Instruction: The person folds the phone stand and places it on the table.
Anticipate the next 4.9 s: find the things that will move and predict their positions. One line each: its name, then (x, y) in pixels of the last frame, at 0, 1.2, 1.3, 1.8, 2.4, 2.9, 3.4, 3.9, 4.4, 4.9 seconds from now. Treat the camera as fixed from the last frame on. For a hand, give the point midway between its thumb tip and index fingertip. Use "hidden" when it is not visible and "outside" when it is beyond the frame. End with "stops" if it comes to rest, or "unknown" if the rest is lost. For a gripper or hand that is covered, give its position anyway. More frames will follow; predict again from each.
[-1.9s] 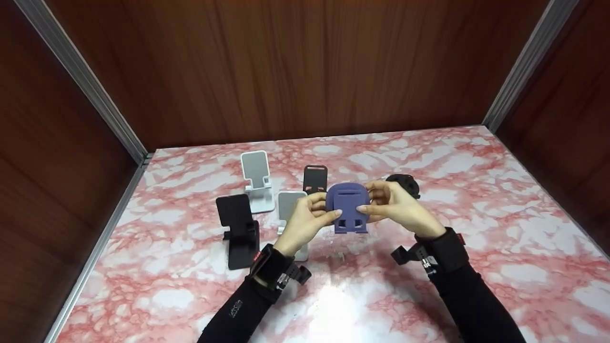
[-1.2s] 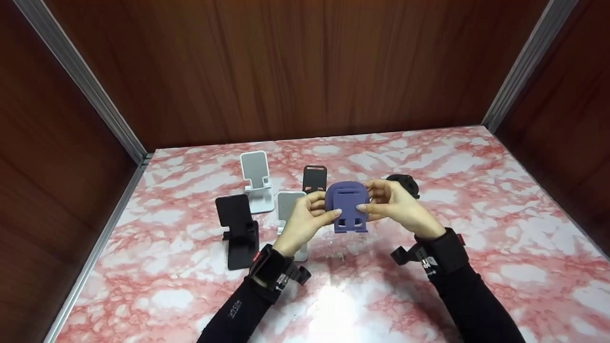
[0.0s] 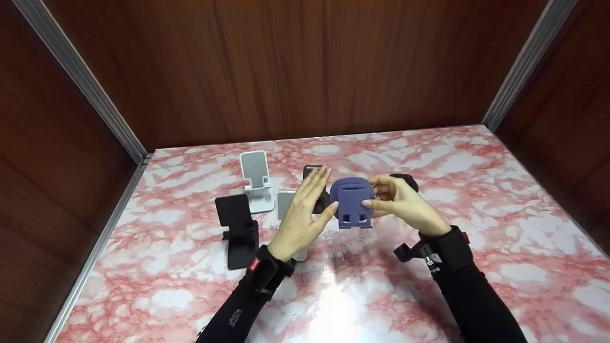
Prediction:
purple phone stand: (353, 202) (364, 204) (368, 204) (398, 198) (423, 192) (438, 186) stops
left hand: (338, 182) (326, 188) (325, 189) (318, 192) (308, 192) (301, 192) stops
right hand: (366, 194) (378, 197) (383, 198) (413, 190) (440, 185) (456, 177) stops

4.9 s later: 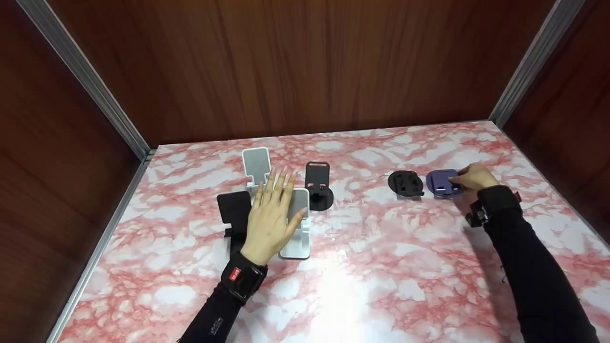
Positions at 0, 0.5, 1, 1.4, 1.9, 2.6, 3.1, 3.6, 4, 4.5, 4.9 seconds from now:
right hand: (460, 174) (459, 176) (458, 172) (449, 160) (429, 155) (398, 163) (385, 170) (377, 177) (368, 184) unknown

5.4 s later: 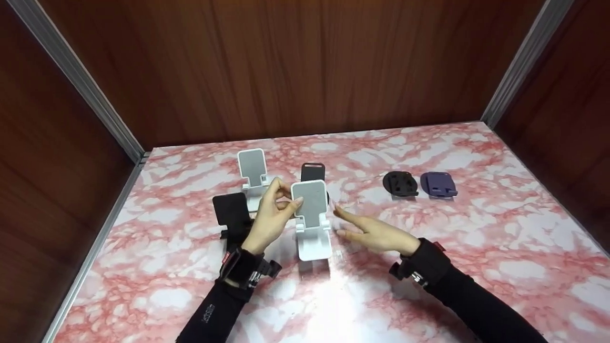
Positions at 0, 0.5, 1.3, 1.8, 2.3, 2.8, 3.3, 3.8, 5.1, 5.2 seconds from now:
white phone stand with gray pad: (312, 220) (324, 210) (331, 207) (331, 208) (330, 206) (330, 205) (331, 205) (335, 206) (343, 205) (343, 205)
left hand: (303, 194) (316, 182) (322, 181) (323, 180) (321, 179) (321, 178) (322, 180) (324, 183) (335, 195) (336, 195)
right hand: (341, 214) (344, 219) (346, 219) (348, 219) (349, 218) (348, 218) (348, 216) (353, 213) (359, 198) (359, 199)

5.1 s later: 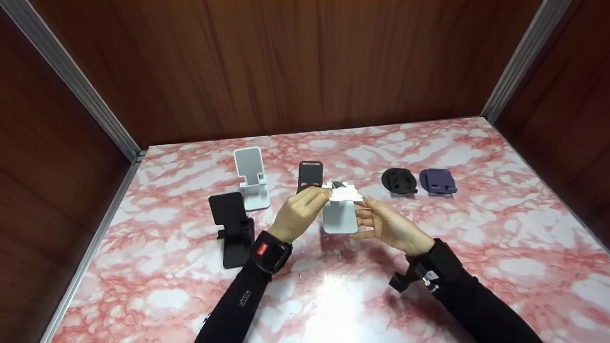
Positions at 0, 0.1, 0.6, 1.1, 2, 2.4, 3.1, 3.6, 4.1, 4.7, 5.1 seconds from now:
white phone stand with gray pad: (340, 205) (340, 205) (342, 201) (345, 198) (346, 195) stops
left hand: (333, 194) (333, 194) (327, 171) (337, 187) (337, 191) stops

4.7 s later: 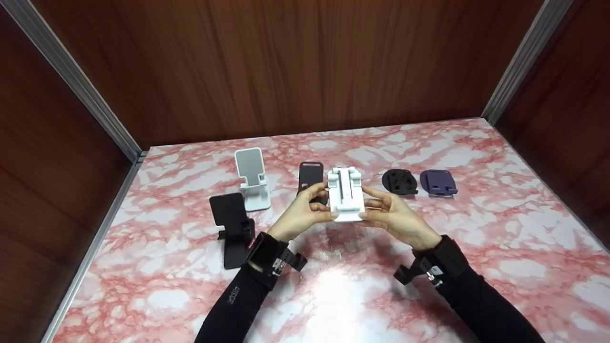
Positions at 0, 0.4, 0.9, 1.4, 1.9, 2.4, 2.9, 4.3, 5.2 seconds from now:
white phone stand with gray pad: (346, 193) (347, 194) (354, 195) (373, 202) (398, 213) (426, 222) (445, 221) (460, 220) (457, 221)
left hand: (337, 196) (339, 195) (336, 192) (332, 198) (320, 205) (316, 207) stops
right hand: (366, 198) (366, 196) (374, 196) (390, 203) (413, 213) (442, 221) (463, 221) (472, 225) (479, 233)

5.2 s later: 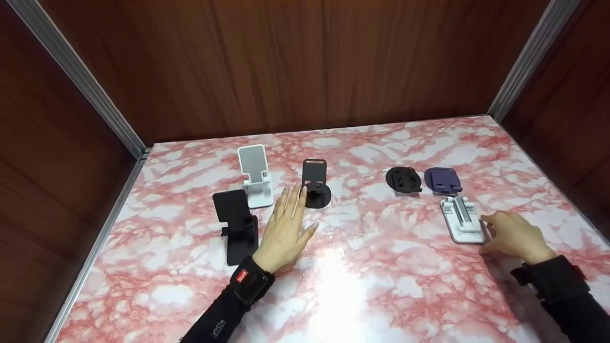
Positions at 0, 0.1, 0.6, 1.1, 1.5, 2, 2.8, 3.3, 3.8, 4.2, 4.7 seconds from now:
left hand: (315, 203) (314, 204) (316, 205) (308, 198) (296, 191) (272, 174) (237, 140) (240, 144) (246, 155) (243, 159) (240, 159)
right hand: (484, 231) (483, 229) (443, 202) (410, 200) (397, 198) (396, 201) (393, 204) (391, 207) stops

